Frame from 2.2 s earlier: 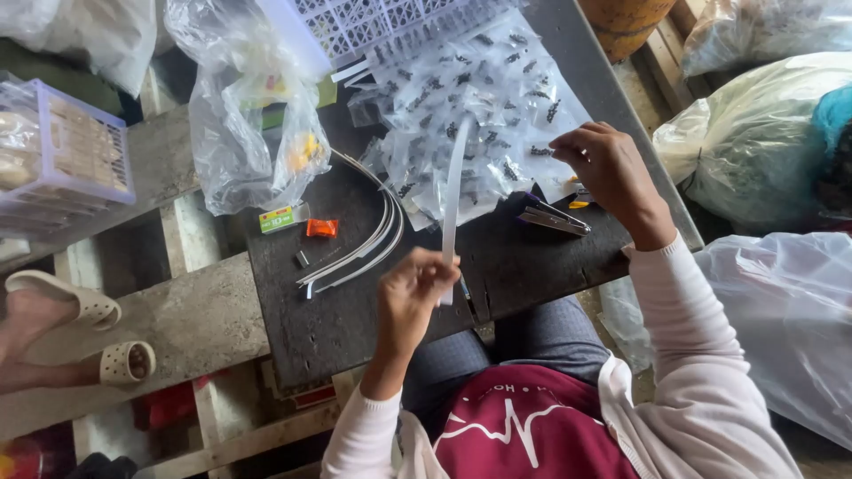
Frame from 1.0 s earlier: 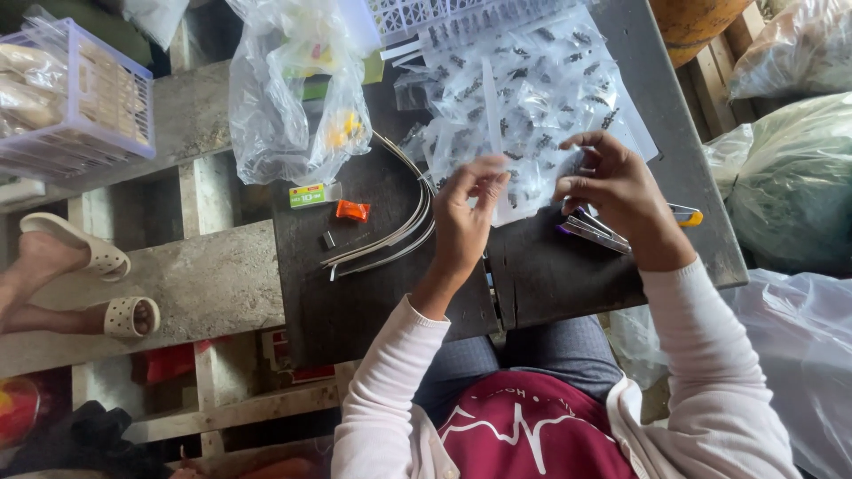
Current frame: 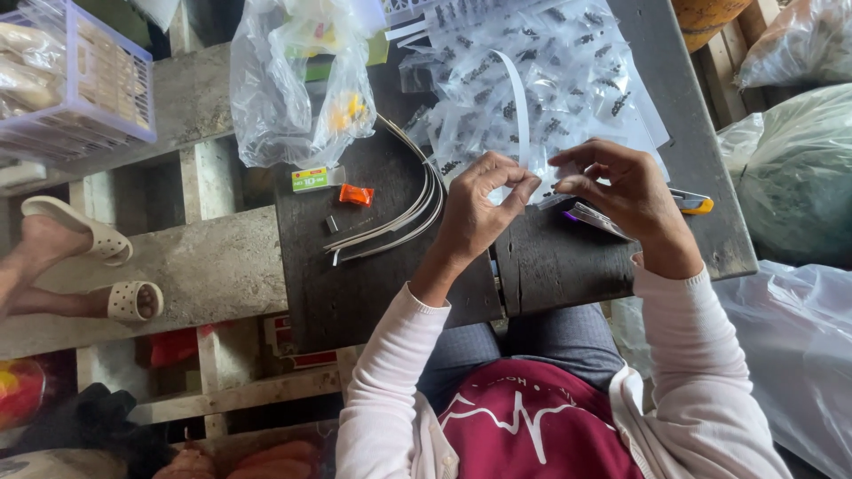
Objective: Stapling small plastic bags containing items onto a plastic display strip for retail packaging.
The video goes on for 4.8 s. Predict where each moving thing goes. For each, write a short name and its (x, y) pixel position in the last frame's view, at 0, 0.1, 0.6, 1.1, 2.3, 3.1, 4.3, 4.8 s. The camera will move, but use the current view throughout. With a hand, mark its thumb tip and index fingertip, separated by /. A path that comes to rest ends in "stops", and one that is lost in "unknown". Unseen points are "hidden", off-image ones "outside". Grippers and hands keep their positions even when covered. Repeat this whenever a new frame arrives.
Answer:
long white plastic display strip: (520, 109) (520, 111) (530, 86) (565, 99) (541, 105) (544, 69) (566, 102) (536, 105)
left hand: (538, 180)/(534, 179) (535, 181)/(535, 180) (524, 172)/(523, 141) (521, 173)/(519, 133) (524, 184)/(534, 164) (538, 188)/(536, 158) (551, 190)/(550, 161) (535, 181)/(530, 159)
right hand: (551, 186)/(551, 159) (552, 187)/(553, 173) (559, 188)/(562, 185) (545, 174)/(551, 178) (537, 182)/(537, 172) (550, 192)/(549, 185) (560, 178)/(559, 177) (563, 169)/(551, 173)

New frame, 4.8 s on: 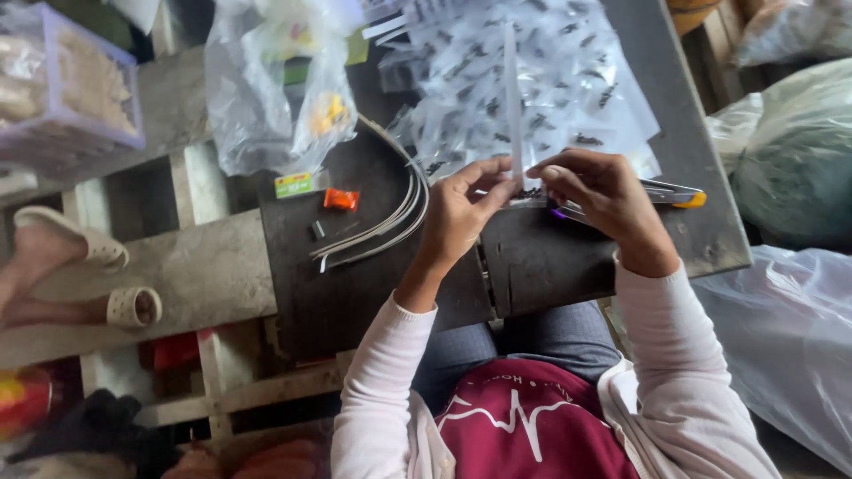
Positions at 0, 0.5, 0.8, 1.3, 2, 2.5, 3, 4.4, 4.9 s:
left hand: (517, 185)/(511, 162) (514, 193)/(512, 166) (516, 197)/(517, 166) (514, 196)/(517, 165) (512, 198)/(519, 172) (512, 195)/(515, 188) (509, 196)/(513, 191) (510, 195)/(514, 190) (508, 188)/(509, 185)
right hand: (544, 172)/(533, 176) (538, 174)/(532, 176) (527, 188)/(528, 185) (527, 185)/(527, 182) (532, 183)/(532, 180) (529, 184)/(532, 183) (528, 189)/(526, 183) (534, 190)/(529, 178) (558, 184)/(549, 176)

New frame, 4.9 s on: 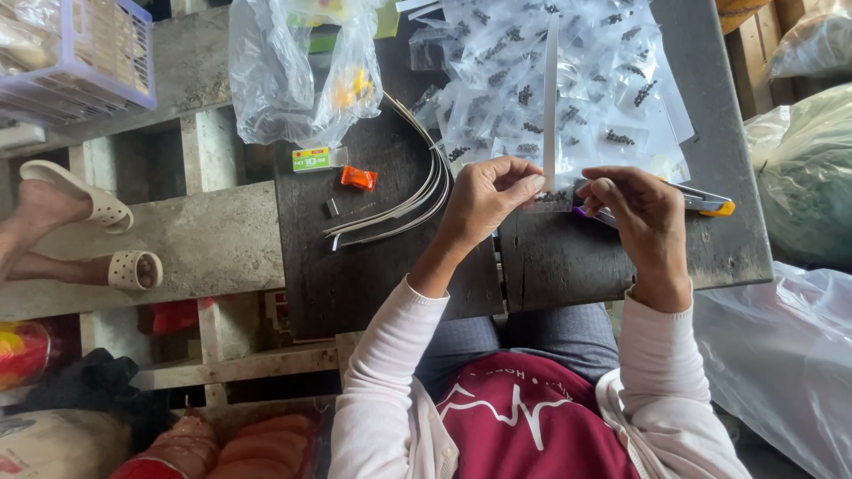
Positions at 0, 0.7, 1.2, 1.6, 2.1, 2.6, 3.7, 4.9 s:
long white plastic display strip: (550, 104) (559, 106) (591, 121) (584, 112) (572, 106) (559, 118) (583, 112) (577, 121)
small clear bag of black items: (550, 196) (562, 199) (575, 215) (571, 216) (562, 213) (563, 212) (572, 224) (562, 226)
left hand: (540, 181)/(541, 178) (547, 185)/(550, 182) (567, 204)/(571, 196) (566, 200)/(569, 193) (557, 195)/(561, 194) (553, 196)/(557, 197) (573, 205)/(579, 203) (557, 209)/(560, 207)
right hand: (594, 181)/(585, 172) (576, 228)/(612, 185) (582, 209)/(584, 197) (571, 200)/(574, 203) (565, 201)/(569, 207) (594, 185)/(577, 205) (580, 213)/(577, 214) (564, 218)/(572, 202)

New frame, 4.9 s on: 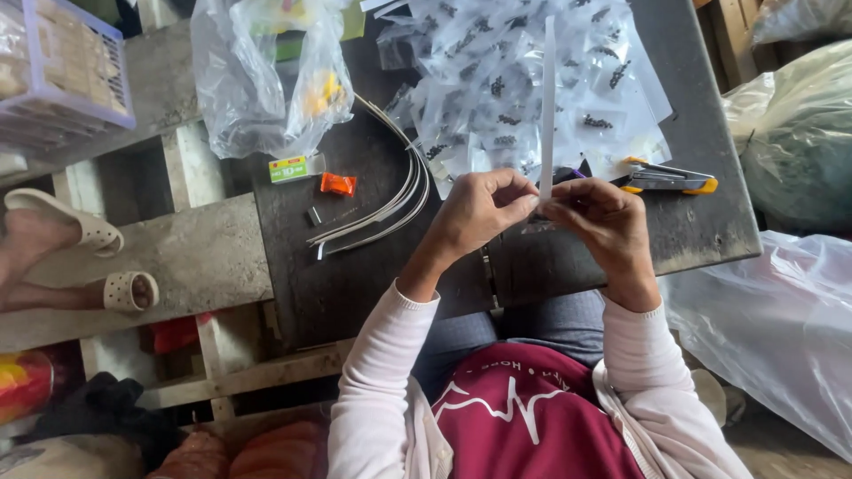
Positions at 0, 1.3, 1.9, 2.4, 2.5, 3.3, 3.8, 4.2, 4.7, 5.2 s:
purple and metal stapler: hidden hidden hidden hidden hidden hidden (580, 197) (594, 200) (614, 195) (581, 207)
right hand: (543, 208)/(550, 191) (561, 228)/(569, 194) (555, 222)/(565, 192) (551, 213)/(550, 206) (549, 207)/(546, 206) (541, 207)/(544, 207) (582, 203)/(577, 209) (575, 208)/(602, 175) (613, 220)/(619, 183) (559, 232)/(559, 188)

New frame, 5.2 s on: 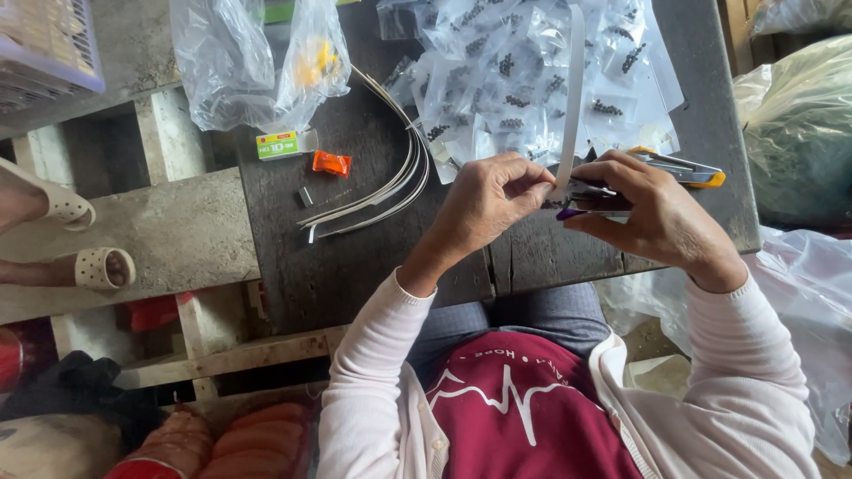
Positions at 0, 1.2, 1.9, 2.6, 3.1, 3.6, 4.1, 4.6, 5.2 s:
long white plastic display strip: (574, 96) (622, 88) (601, 95) (535, 88) (526, 94) (535, 91) (542, 86) (551, 89) (550, 89)
small clear bag of black items: (555, 201) (552, 195) (550, 198) (549, 201) (539, 192) (532, 203) (536, 207) stops
small clear bag of black items: (606, 108) (606, 108) (606, 108) (606, 108) (606, 108) (613, 117) (555, 179) (550, 186) (558, 182)
purple and metal stapler: (594, 200) (592, 196) (601, 201) (607, 223) (591, 228) stops
left hand: (549, 186)/(554, 186) (559, 199)/(561, 171) (572, 198)/(575, 177) (550, 164)/(548, 168) (537, 156)/(534, 163) (535, 165)/(542, 159) (539, 163)/(550, 174) (543, 161)/(555, 144) (545, 179)/(541, 138)
right hand: (568, 224)/(571, 178) (563, 214)/(579, 179) (574, 206)/(577, 187) (576, 227)/(587, 183) (604, 124)/(612, 92) (618, 116)/(621, 112) (558, 170)/(565, 175) (552, 175)/(556, 173) (566, 206)/(565, 174)

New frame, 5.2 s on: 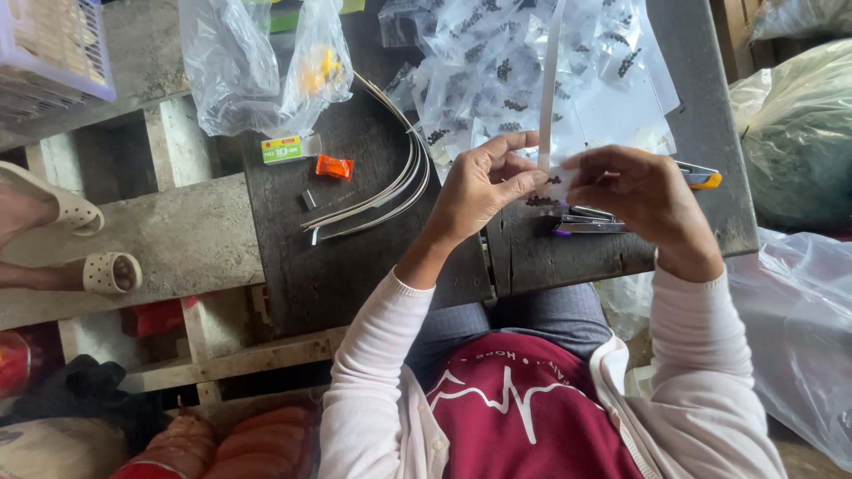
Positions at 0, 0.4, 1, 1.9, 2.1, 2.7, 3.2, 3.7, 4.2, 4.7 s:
long white plastic display strip: (547, 90) (564, 91) (563, 95) (568, 95) (568, 98) (571, 98) (583, 97) (577, 98) stops
small clear bag of black items: (541, 205) (541, 215) (542, 217) (547, 216) (546, 216) (548, 229) (558, 215) (549, 215) stops
left hand: (544, 179)/(540, 139) (547, 185)/(546, 146) (549, 191)/(550, 148) (554, 193)/(554, 150) (557, 194)/(557, 154) (557, 197)/(558, 162) (564, 199)/(567, 154) (551, 190)/(557, 146) stops
right hand: (565, 205)/(564, 174) (566, 211)/(567, 186) (578, 201)/(572, 187) (584, 201)/(585, 195) (585, 199)/(585, 200) (589, 212)/(588, 212) (564, 183)/(568, 177) (563, 175)/(568, 181) (557, 173)/(565, 173) (562, 174)/(568, 180)

